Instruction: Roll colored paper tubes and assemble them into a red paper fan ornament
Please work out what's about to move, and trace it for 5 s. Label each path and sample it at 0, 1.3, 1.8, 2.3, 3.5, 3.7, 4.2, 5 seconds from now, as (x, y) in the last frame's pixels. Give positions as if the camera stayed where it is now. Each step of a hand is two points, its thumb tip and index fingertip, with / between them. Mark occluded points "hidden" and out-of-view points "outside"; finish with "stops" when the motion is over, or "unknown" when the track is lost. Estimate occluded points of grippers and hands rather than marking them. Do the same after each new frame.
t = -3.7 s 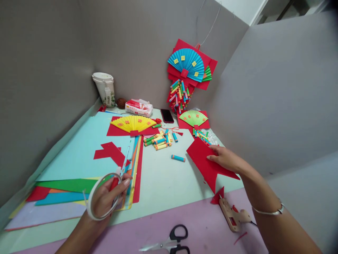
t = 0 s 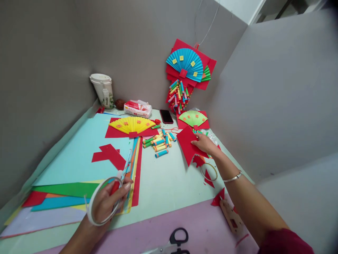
red swallowtail paper banner: (189, 144) (140, 179) (142, 181) (143, 180) (169, 139) (174, 140) (186, 156) (208, 170)
white double-sided tape roll: (105, 201) (92, 209) (95, 208) (96, 208) stops
small red-handled scissors: (122, 174) (112, 181) (114, 181) (114, 182) (118, 179) (119, 179) (119, 180) (122, 179)
blue rolled paper tube: hidden hidden (191, 138) hidden hidden hidden hidden (174, 149)
left hand: (132, 183)/(129, 183) (130, 183)/(117, 193) (133, 185)/(120, 197) (132, 184)/(119, 198) (132, 183)/(129, 186) stops
right hand: (193, 142)/(193, 135) (195, 148)/(192, 144) (193, 142)/(190, 139) (164, 141)/(163, 147) (178, 138)/(176, 139) (181, 141)/(179, 142) (191, 157)/(190, 157) (206, 171)/(202, 165)

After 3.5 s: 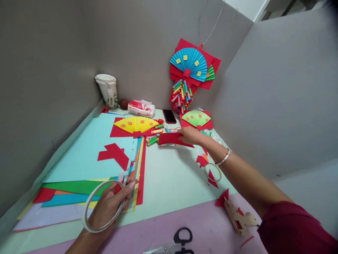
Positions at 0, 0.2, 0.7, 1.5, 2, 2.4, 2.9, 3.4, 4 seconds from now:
red swallowtail paper banner: (172, 139) (177, 140) (190, 156) (212, 170) (212, 184) (211, 184) (219, 166) (208, 157) (196, 149)
right hand: (181, 138)/(179, 139) (184, 141)/(183, 141) (195, 156)/(193, 156) (210, 171)/(206, 165) (211, 184)/(209, 159) (211, 184)/(204, 170) (218, 161)/(214, 154) (209, 154)/(205, 147) (198, 146)/(195, 141)

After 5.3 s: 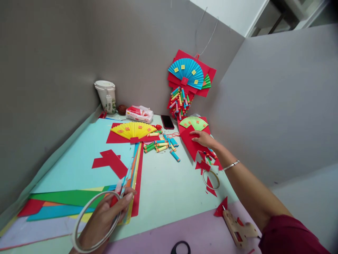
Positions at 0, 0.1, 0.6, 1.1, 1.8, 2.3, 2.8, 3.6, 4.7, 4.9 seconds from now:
red swallowtail paper banner: (192, 142) (192, 142) (193, 148) (202, 156) (198, 151) (204, 152) (209, 165) (199, 176) (172, 203) (172, 206)
white double-sided tape roll: (97, 222) (98, 221) (98, 221) (95, 221) (98, 219) (99, 222) (98, 222) (102, 222) (138, 204) (140, 207)
small red-handled scissors: (120, 189) (120, 188) (122, 188) (121, 188) (123, 186) (125, 190) (125, 190) (128, 188) (151, 179) (153, 181)
left hand: (134, 193)/(131, 194) (135, 193)/(132, 197) (135, 193)/(134, 196) (134, 194)/(133, 193) (137, 196)/(134, 192) (137, 194)/(136, 194) (137, 195)/(134, 195) (139, 195)/(138, 199) (161, 183)/(152, 203) (162, 186)/(154, 204)
right hand: (193, 139)/(189, 134) (193, 140)/(189, 136) (196, 144)/(193, 139) (206, 153)/(202, 147) (200, 148)/(198, 138) (206, 149)/(203, 140) (211, 163)/(207, 151) (203, 176)/(199, 159) (182, 194)/(186, 176) (181, 194)/(181, 181)

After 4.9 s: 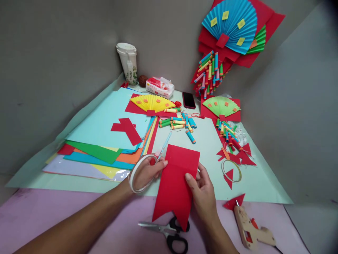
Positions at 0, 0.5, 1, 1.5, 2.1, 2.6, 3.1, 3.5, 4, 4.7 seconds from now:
red swallowtail paper banner: (176, 182) (177, 186) (175, 189) (176, 192) (175, 193) (175, 192) (175, 186) (176, 184) (172, 185) (168, 182)
white double-sided tape roll: (144, 174) (147, 174) (157, 178) (169, 174) (170, 175) (169, 174) (168, 169) (164, 164) (158, 155) (147, 146)
small red-handled scissors: (160, 153) (163, 156) (164, 155) (164, 154) (164, 154) (162, 155) (160, 151) (150, 150) (144, 148) (132, 139)
left hand: (169, 161)/(158, 175) (171, 163)/(160, 175) (172, 167)/(166, 170) (171, 162)/(161, 170) (172, 164)/(168, 164) (170, 163)/(165, 168) (168, 157)/(161, 164) (163, 151)/(159, 162) (156, 147)/(155, 152) (145, 138)/(145, 144)
right hand: (188, 174)/(191, 161) (186, 175)/(184, 168) (186, 174)/(182, 169) (187, 174)/(183, 167) (186, 174)/(182, 167) (186, 173)/(181, 167) (188, 171)/(184, 166) (188, 171)/(186, 166) (183, 172)/(189, 159) (164, 172)/(161, 164)

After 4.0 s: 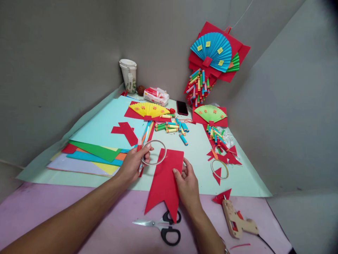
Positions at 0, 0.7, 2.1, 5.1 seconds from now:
white double-sided tape roll: (154, 152) (144, 144) (151, 152) (200, 124)
small red-handled scissors: (142, 146) (132, 138) (140, 143) (197, 123)
left hand: (152, 145)/(151, 150) (143, 137)/(142, 143) (151, 142)/(148, 149) (156, 152)/(156, 153)
right hand: (176, 169)/(182, 158) (159, 169)/(157, 162) (163, 166)/(161, 160) (205, 113)/(205, 113)

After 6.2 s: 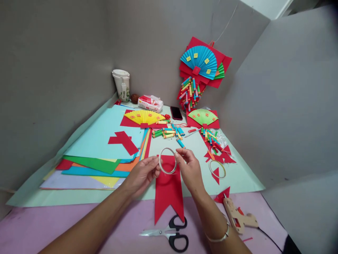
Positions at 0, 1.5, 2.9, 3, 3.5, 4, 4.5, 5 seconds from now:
white double-sided tape roll: (168, 161) (168, 156) (171, 155) (170, 155) (177, 151) (170, 157) (167, 163) (168, 161)
left hand: (160, 159)/(158, 165) (166, 163)/(162, 170) (163, 161)/(165, 167) (164, 162)/(164, 168) (159, 159)/(158, 165) (156, 157)/(151, 165) (169, 168)/(167, 177) (160, 165)/(150, 175)
right hand: (176, 154)/(176, 152) (165, 167)/(161, 165) (168, 165)/(164, 163) (167, 166)/(162, 164) (174, 160)/(171, 157) (171, 165)/(166, 158) (168, 166)/(165, 158) (181, 157)/(176, 151)

